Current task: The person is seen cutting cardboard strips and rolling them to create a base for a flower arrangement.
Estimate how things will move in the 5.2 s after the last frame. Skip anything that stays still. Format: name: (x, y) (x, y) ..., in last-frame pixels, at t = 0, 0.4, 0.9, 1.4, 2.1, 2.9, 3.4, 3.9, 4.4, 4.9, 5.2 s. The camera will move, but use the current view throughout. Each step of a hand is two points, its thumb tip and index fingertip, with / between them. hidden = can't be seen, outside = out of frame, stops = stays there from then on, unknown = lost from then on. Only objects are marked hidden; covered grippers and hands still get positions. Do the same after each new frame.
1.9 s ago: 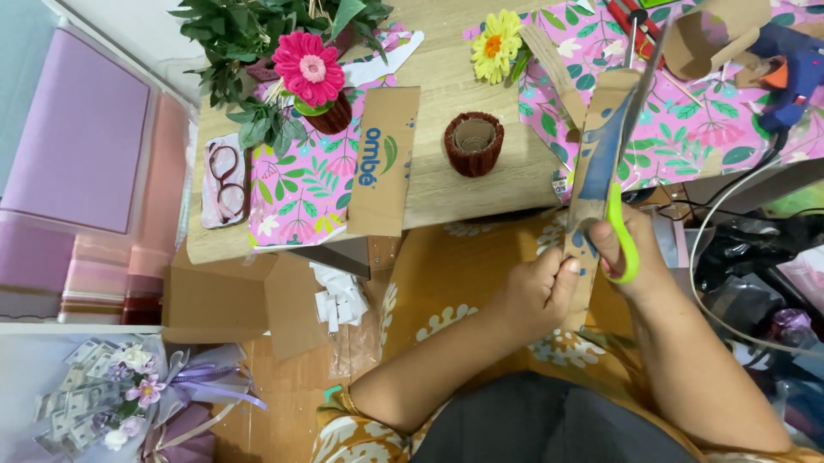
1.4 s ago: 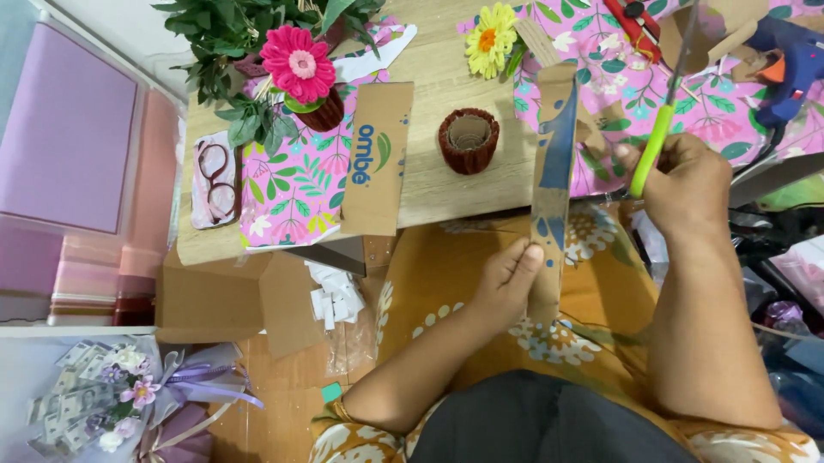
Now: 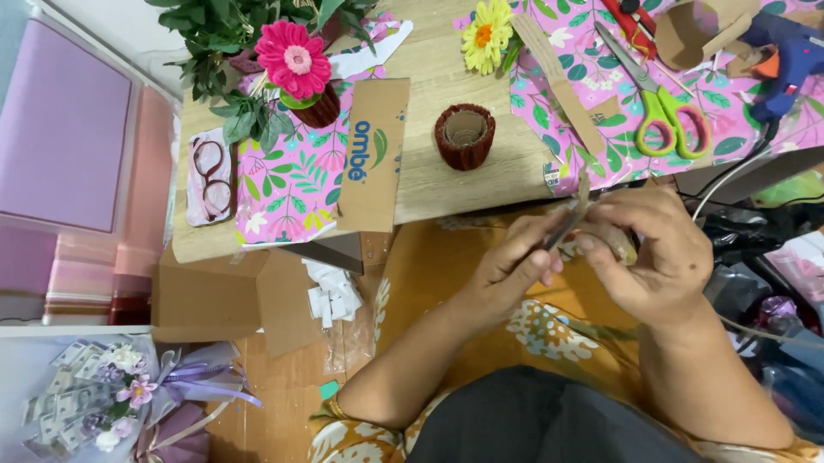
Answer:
blue-printed cardboard strip: (566, 225) (575, 233) (562, 231) (551, 231) (542, 259) (544, 271) (535, 269) (537, 236) (539, 232) (552, 267) (570, 250)
left hand: (546, 259)/(563, 214) (550, 267)/(570, 229) (541, 260)/(561, 218) (534, 258)/(549, 212) (539, 245)/(540, 231) (523, 223)/(533, 236) (487, 206)/(498, 221) (513, 230)/(514, 224) (520, 237)/(522, 229) (535, 248)/(525, 212) (548, 257)/(523, 192)
right hand: (585, 239)/(604, 211) (585, 241)/(606, 228) (582, 242)/(595, 243) (586, 243)/(602, 246) (563, 248)/(553, 243) (549, 255)/(555, 261) (544, 255)/(545, 254) (529, 253)/(556, 218) (533, 251)/(558, 213) (551, 270)/(554, 218) (594, 242)/(575, 204)

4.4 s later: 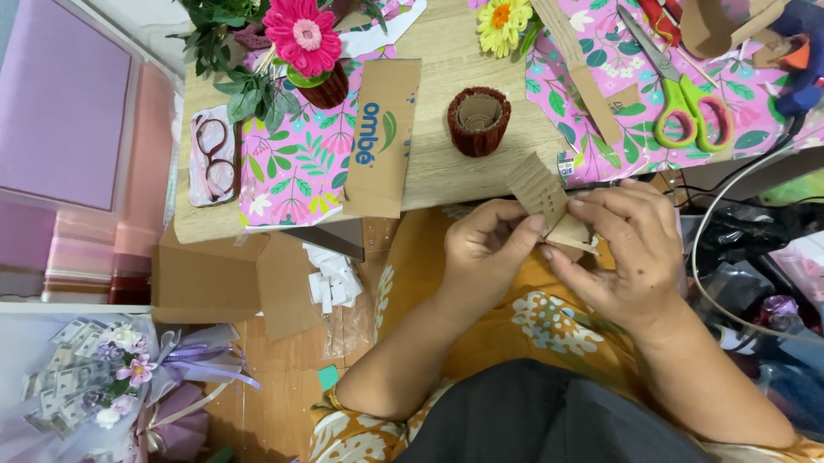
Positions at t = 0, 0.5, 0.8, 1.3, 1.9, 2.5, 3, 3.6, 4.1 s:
green-handled scissors: (676, 84) (676, 84) (676, 84) (676, 84) (676, 84) (674, 97) (693, 121) (515, 273) (510, 270)
blue-printed cardboard strip: (556, 225) (567, 261) (587, 245) (608, 205) (613, 199) (461, 134) (391, 118) (412, 110) (422, 115)
left hand: (537, 229)/(538, 221) (551, 241)/(542, 204) (564, 250)/(540, 183) (570, 266)/(567, 214) (558, 261)/(562, 239) (490, 210)/(483, 175) (454, 198)/(410, 152) (441, 188)/(401, 143) (448, 185)/(407, 141)
right hand: (548, 244)/(577, 206) (565, 264)/(571, 210) (613, 237)/(593, 197) (641, 226)/(642, 185) (668, 194)/(648, 159) (686, 131)/(719, 134) (634, 187)/(659, 158) (561, 388)/(521, 325) (562, 383)/(520, 325)

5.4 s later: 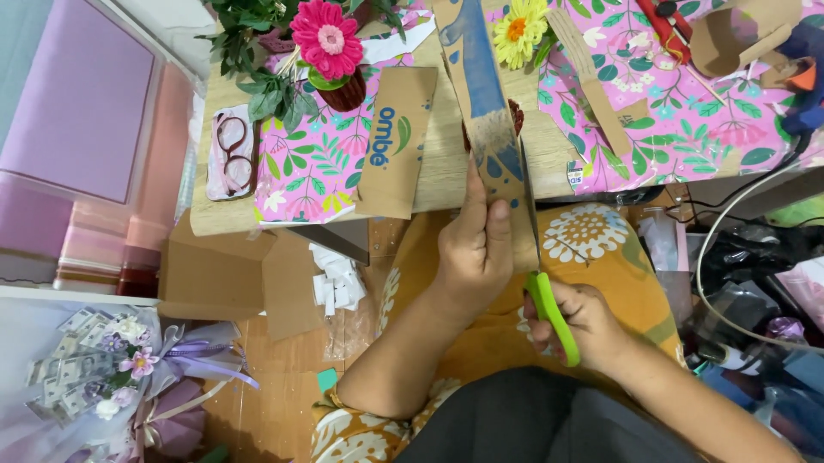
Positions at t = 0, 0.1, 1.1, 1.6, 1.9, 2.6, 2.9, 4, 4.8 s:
green-handled scissors: (537, 264) (538, 263) (586, 243) (594, 232) (593, 227) (581, 246) (553, 262) (562, 248) (572, 237)
blue-printed cardboard strip: (491, 129) (489, 128) (559, 171) (573, 182) (576, 183) (555, 210) (527, 231) (543, 259) (553, 276)
left hand: (501, 209)/(475, 160) (500, 209)/(473, 158) (545, 253)/(533, 196) (556, 260)/(548, 198) (557, 264)/(555, 200) (549, 232)/(549, 203) (499, 179)/(509, 205) (526, 207)/(524, 240) (542, 229)/(538, 255)
right hand: (529, 330)/(528, 314) (531, 326)/(530, 316) (592, 319)/(565, 319) (600, 306)/(579, 299) (593, 315)/(578, 321) (598, 337)/(597, 326) (560, 335)/(548, 310) (557, 321)/(573, 322) (562, 310)/(576, 316)

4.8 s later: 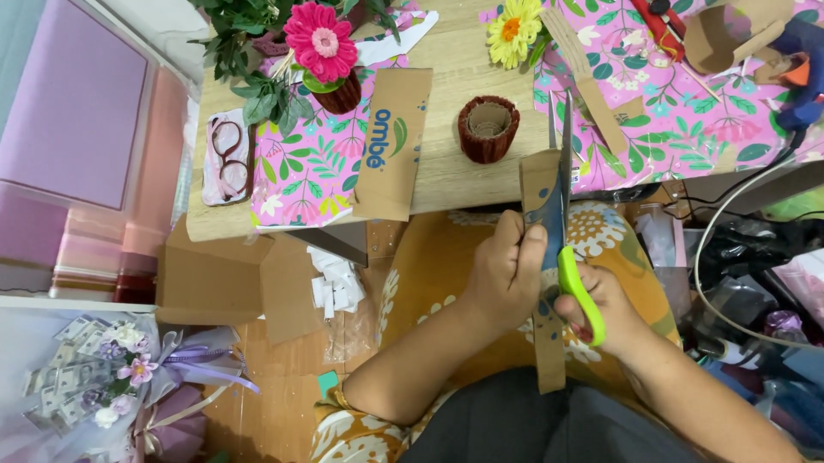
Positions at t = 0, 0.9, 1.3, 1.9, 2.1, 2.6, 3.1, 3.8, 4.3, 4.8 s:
green-handled scissors: (566, 234) (687, 98) (701, 89) stops
blue-printed cardboard strip: (548, 273) (513, 244) (527, 255) (561, 252) (563, 267) (565, 275) (488, 202) (482, 162) (524, 155) (543, 157)
left hand: (536, 227)/(533, 252) (503, 208)/(520, 201) (528, 217)/(543, 200) (552, 242)/(570, 229) (563, 265)/(571, 236) (558, 264)/(569, 234) (451, 175)/(450, 158) (559, 250)/(544, 179) (559, 243)/(530, 177) (570, 254)/(544, 183)
right hand: (559, 307)/(573, 313) (683, 156)/(714, 149) (681, 151)/(692, 133) (577, 253)/(581, 233) (580, 248)/(583, 240) (584, 249)/(588, 248) (567, 328)/(544, 252) (568, 312)/(577, 240) (582, 289)/(579, 263) (582, 286)/(580, 266)

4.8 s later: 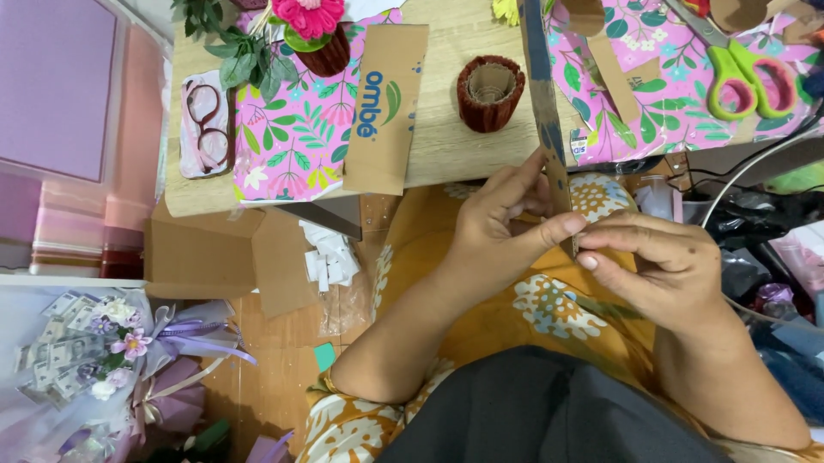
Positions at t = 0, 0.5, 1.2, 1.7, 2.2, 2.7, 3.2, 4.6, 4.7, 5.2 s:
blue-printed cardboard strip: (547, 122) (551, 130) (629, 127) (572, 125) (575, 122) (585, 124) (641, 128) (614, 154) (615, 154) (721, 150)
left hand: (574, 229)/(548, 152) (571, 230)/(558, 154) (569, 247)/(580, 218) (574, 249)/(563, 183) (575, 247)/(563, 180) (577, 249)/(568, 182) (585, 262)/(593, 238) (580, 245)/(577, 231) (578, 246)/(575, 232) (585, 289)/(615, 301)
right hand: (585, 263)/(584, 241) (586, 251)/(592, 242) (599, 239)/(606, 232) (586, 254)/(596, 243) (589, 251)/(596, 242) (586, 253)/(595, 245) (604, 255)/(610, 246) (594, 265)/(604, 231) (591, 261)/(601, 232) (610, 289)/(631, 304)

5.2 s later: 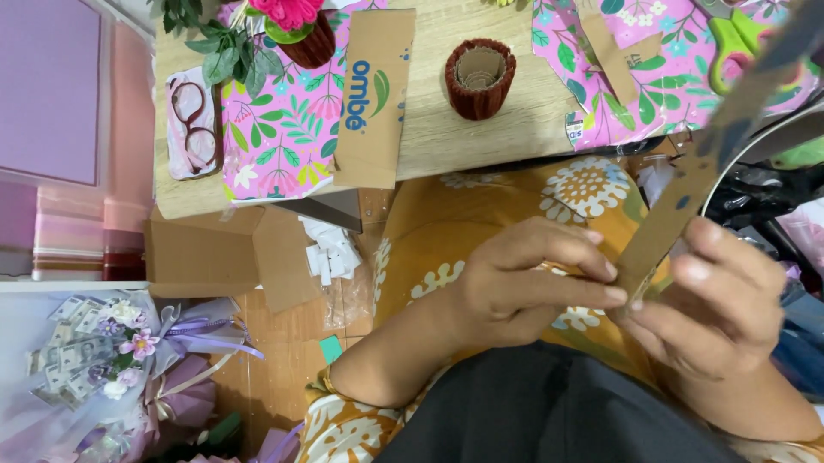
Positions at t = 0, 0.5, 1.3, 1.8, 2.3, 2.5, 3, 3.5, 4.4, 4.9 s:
blue-printed cardboard strip: (727, 135) (564, 208) (509, 209) (467, 207) (497, 198) (539, 121) (505, 176) (588, 212) (526, 197) (565, 200)
left hand: (583, 285)/(613, 298) (611, 270)/(622, 246) (593, 242)/(613, 229) (576, 237)/(584, 233) (596, 252)/(623, 248) (559, 249)/(573, 240) (460, 185)/(451, 194) (568, 231)/(554, 237) (496, 187)/(483, 202) (559, 216)/(556, 186)
right hand: (610, 282)/(632, 298) (682, 317)/(793, 257) (675, 255)/(685, 242) (649, 277)/(606, 250) (629, 220)/(623, 207) (662, 200)/(649, 193) (604, 208)/(614, 166) (579, 251)/(599, 215) (600, 177)/(659, 102) (563, 238)/(575, 181)

